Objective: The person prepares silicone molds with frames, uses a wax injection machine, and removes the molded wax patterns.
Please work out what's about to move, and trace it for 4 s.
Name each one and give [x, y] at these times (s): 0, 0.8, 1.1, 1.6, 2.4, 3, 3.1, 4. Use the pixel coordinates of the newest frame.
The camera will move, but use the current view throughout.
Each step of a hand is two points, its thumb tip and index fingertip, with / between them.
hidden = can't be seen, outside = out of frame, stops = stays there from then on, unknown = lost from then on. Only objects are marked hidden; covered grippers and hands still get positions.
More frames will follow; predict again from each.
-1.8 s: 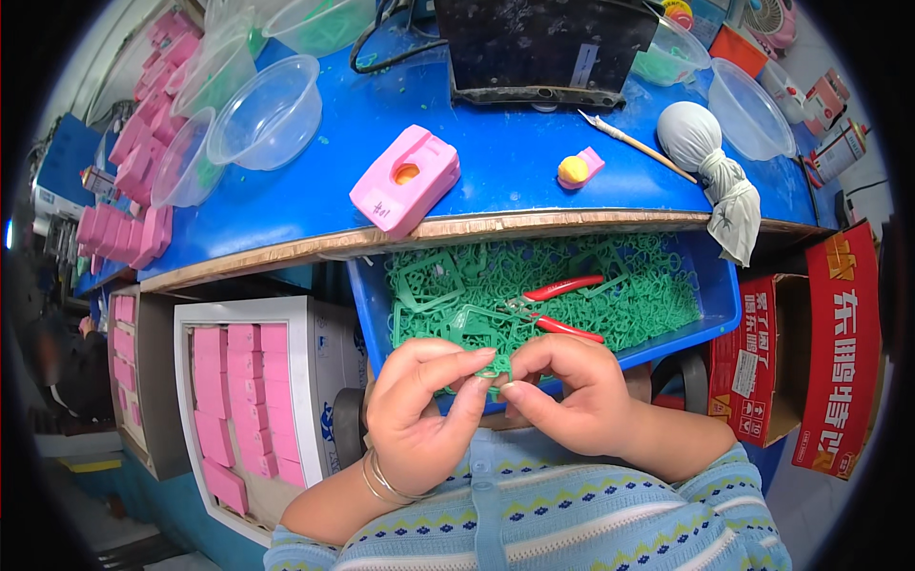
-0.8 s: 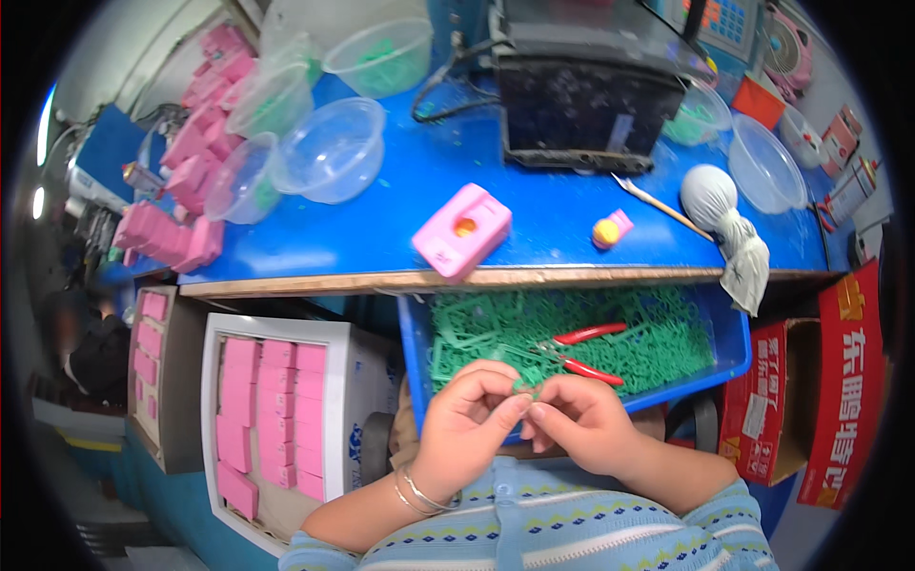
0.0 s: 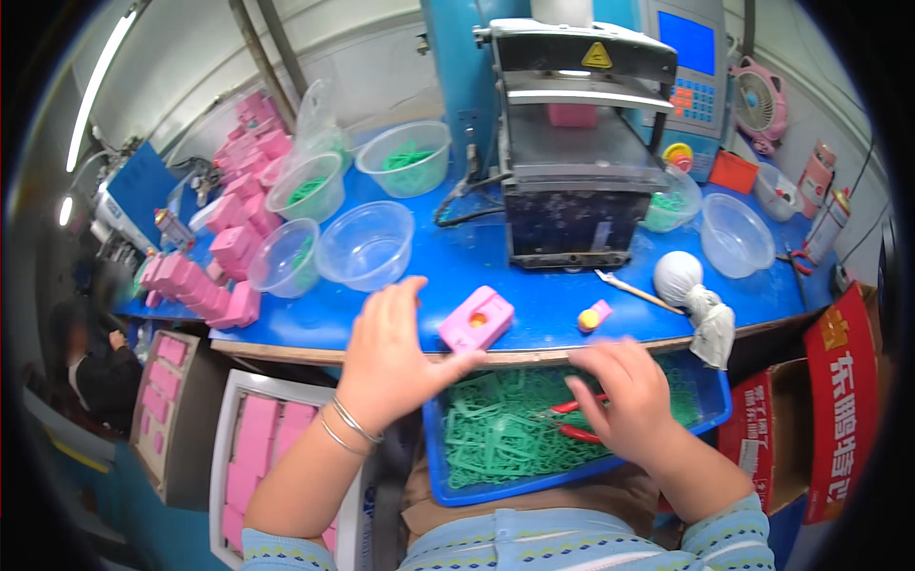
pink silicone mold with round socket: [476, 321] [459, 410] [475, 444] [504, 455] [539, 462] [534, 450] [536, 453] [544, 471]
small pink and yellow mold insert: [593, 315] [560, 387] [583, 340] [583, 340] [583, 340] [541, 438] [541, 447] [549, 458]
white cloth powder pouch: [695, 300] [695, 300] [695, 300] [576, 427] [680, 274] [691, 295] stops
left hand: [471, 358]/[423, 281] [413, 351]/[470, 372] [444, 406]/[480, 416] [473, 381]/[541, 407] [540, 471]/[547, 439] [508, 457]/[521, 425] [511, 461]/[534, 427] [545, 475]/[535, 459]
right hand: [579, 385]/[583, 358] [553, 409]/[558, 380] [618, 330]/[651, 283] [608, 446]/[618, 406] [641, 328]/[668, 300] [573, 452]/[569, 435] [570, 462]/[560, 446] [534, 410]/[539, 440]

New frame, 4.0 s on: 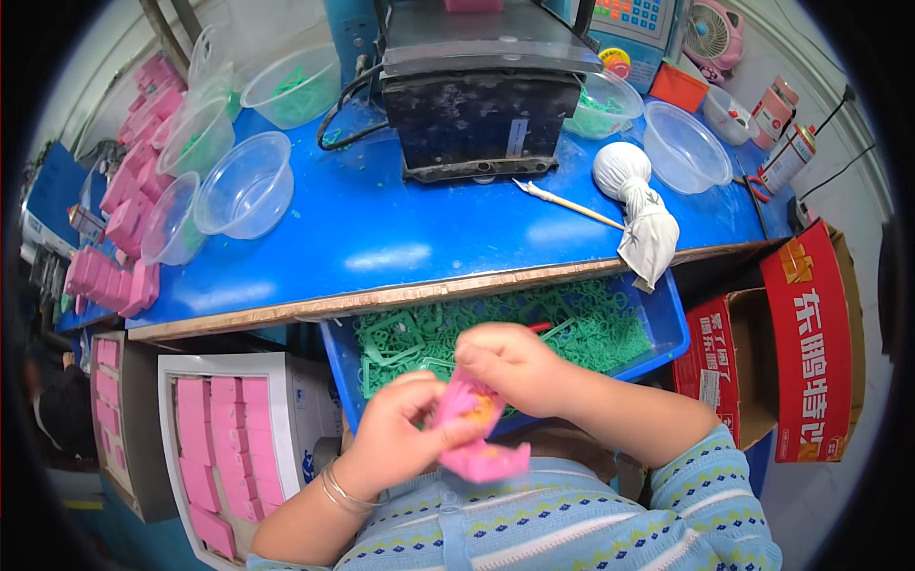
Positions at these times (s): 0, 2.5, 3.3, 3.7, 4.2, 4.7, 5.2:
pink silicone mold with round socket: [475, 425] [506, 431] [497, 425] [447, 431] [461, 434] [446, 399] [439, 404]
small pink and yellow mold insert: [479, 408] hidden hidden [463, 420] [473, 440] [456, 395] hidden
left hand: [478, 429]/[464, 409] [525, 427]/[512, 399] [509, 413]/[506, 391] [466, 427]/[459, 391] [459, 426]/[453, 400] [433, 406]/[445, 361] [456, 426]/[440, 383]

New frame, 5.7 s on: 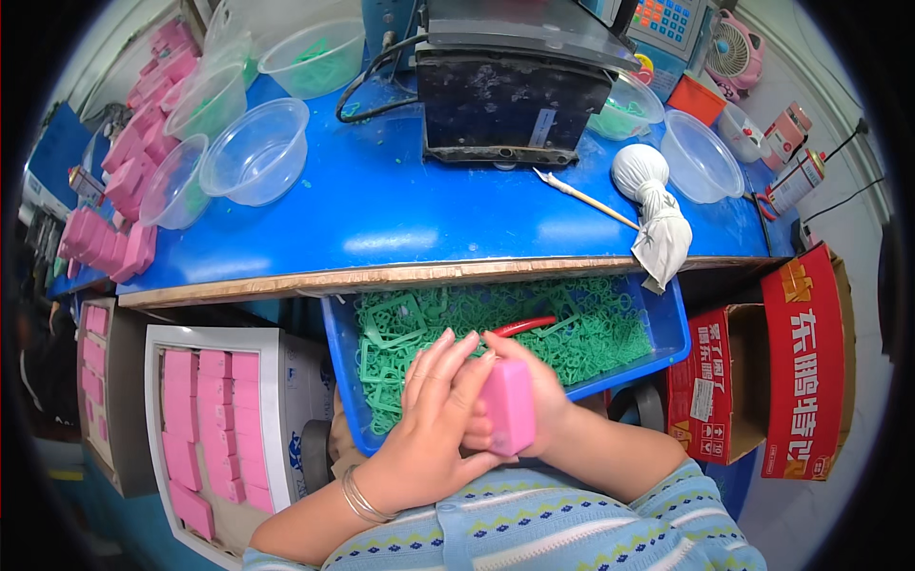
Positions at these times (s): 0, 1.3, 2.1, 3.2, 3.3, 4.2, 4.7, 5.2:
pink silicone mold with round socket: [508, 405] [443, 314] [514, 504] outside outside hidden hidden hidden
clear plastic plate: [523, 29] [506, 263] [485, 382] [539, 61] [535, 58] [515, 41] [497, 48] [502, 35]
small pink silicone mold block: hidden [523, 249] [403, 192] [407, 200] [408, 201] [408, 204] [408, 203] [393, 259]
left hand: [504, 456]/[496, 360] [460, 361]/[316, 175] [489, 458]/[497, 459] [433, 234]/[391, 163] [433, 236]/[391, 164] [422, 232]/[379, 160] [421, 232]/[377, 160] [377, 291]/[346, 235]
right hand: [493, 332]/[478, 380] [573, 351]/[503, 307] [514, 450]/[477, 429] [647, 81]/[580, 70] [639, 68]/[581, 65] [591, 49]/[550, 86] [553, 36]/[550, 74] [547, 31]/[552, 78]

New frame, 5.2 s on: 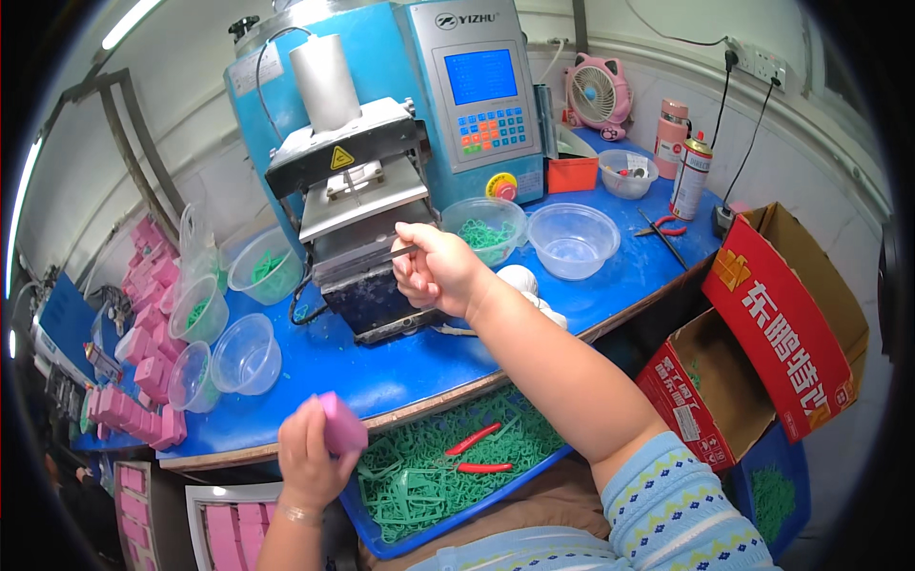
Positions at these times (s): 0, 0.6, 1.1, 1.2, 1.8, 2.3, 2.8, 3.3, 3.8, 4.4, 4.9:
clear plastic plate: [366, 243] [399, 203] [403, 209] [404, 211] [409, 218] [378, 245] stops
small pink silicone mold block: [339, 424] outside outside outside outside outside hidden hidden hidden hidden hidden
large flat pink silicone mold: [218, 523] [218, 523] [218, 523] [218, 523] [222, 522] [198, 515] [342, 471] [380, 423] [386, 391] [369, 380] [379, 388]
left hand: [351, 443]/[313, 412] outside outside outside [246, 536]/[210, 523] [227, 530]/[179, 511] [415, 539]/[330, 443] [409, 474]/[372, 408] [384, 433]/[392, 397] [345, 428]/[338, 401] [407, 439]/[389, 423]
right hand: [394, 226]/[404, 267] [450, 196]/[465, 229] unknown

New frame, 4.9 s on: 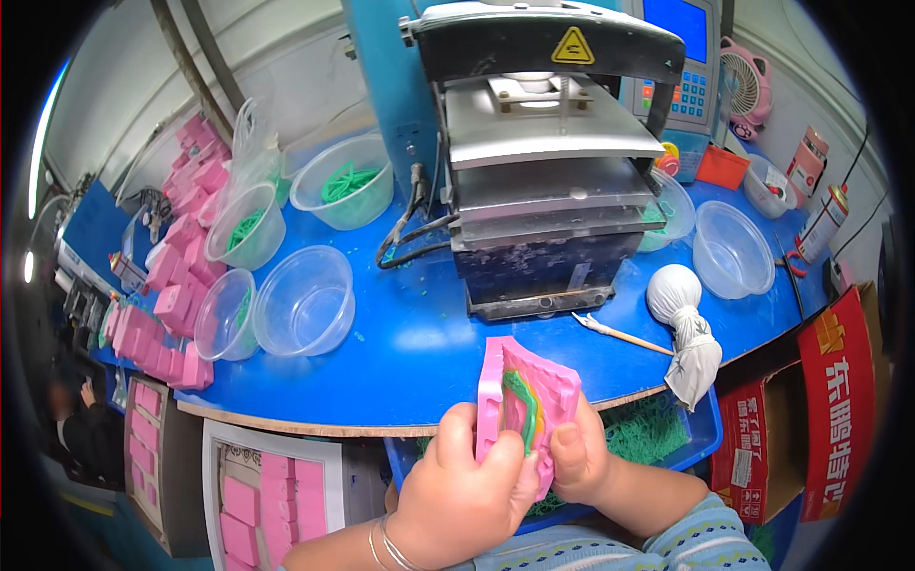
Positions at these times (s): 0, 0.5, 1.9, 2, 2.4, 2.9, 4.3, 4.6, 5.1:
large flat pink silicone mold: [526, 410] [506, 409] [537, 398] [539, 398] [536, 381] [550, 373] stops
green wax square frame: [522, 408] [501, 400] [405, 326] [410, 327] [415, 334] [467, 487] [489, 480] [495, 484] [478, 477]
left hand: [526, 460]/[512, 441] [490, 448]/[478, 434] [366, 376]/[386, 366] [370, 377]/[391, 368] [379, 377]/[398, 370] [463, 460]/[482, 497] [441, 455]/[471, 459] [445, 456]/[469, 462] [430, 448]/[454, 460]
right hand: [560, 429]/[513, 367] [556, 426]/[514, 366] [584, 354]/[520, 342] [587, 356]/[523, 337] [525, 434]/[532, 347] [517, 450]/[484, 425] [512, 453]/[502, 448] [515, 448]/[501, 453] [521, 454]/[515, 464]

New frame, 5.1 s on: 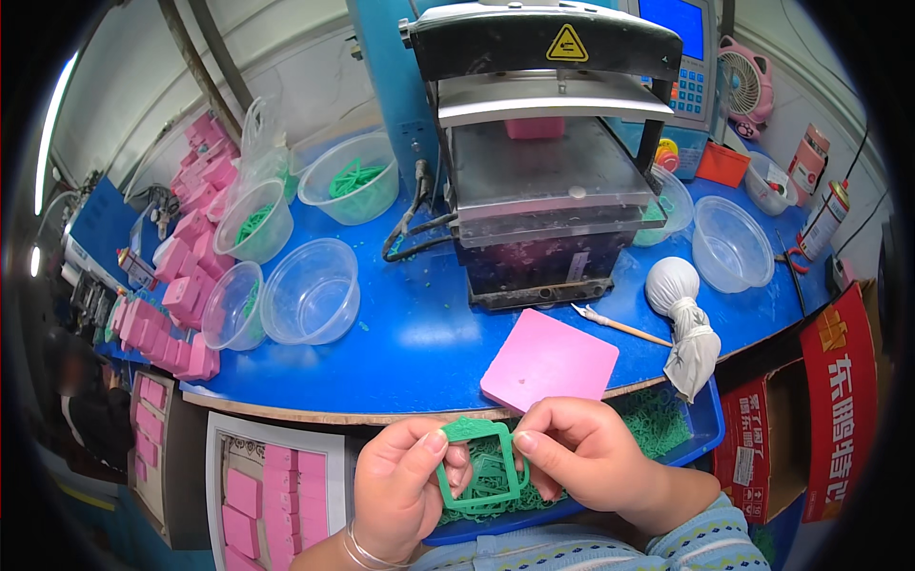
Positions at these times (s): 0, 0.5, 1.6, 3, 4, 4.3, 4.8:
green wax square frame: [478, 464] [486, 454] [475, 449] [459, 457] [474, 482] [475, 481] [467, 467]
left hand: [430, 434]/[454, 447] [431, 452]/[454, 448] [443, 467]/[451, 458] [454, 468]/[455, 451] [439, 454]/[461, 452] [440, 454]/[461, 452] [464, 469]/[466, 438]
right hand: [521, 441]/[514, 452] [532, 426]/[529, 442] [519, 441]/[531, 455] [496, 465]/[503, 439] [494, 467]/[493, 453] [494, 474]/[495, 456] [491, 480]/[490, 454]

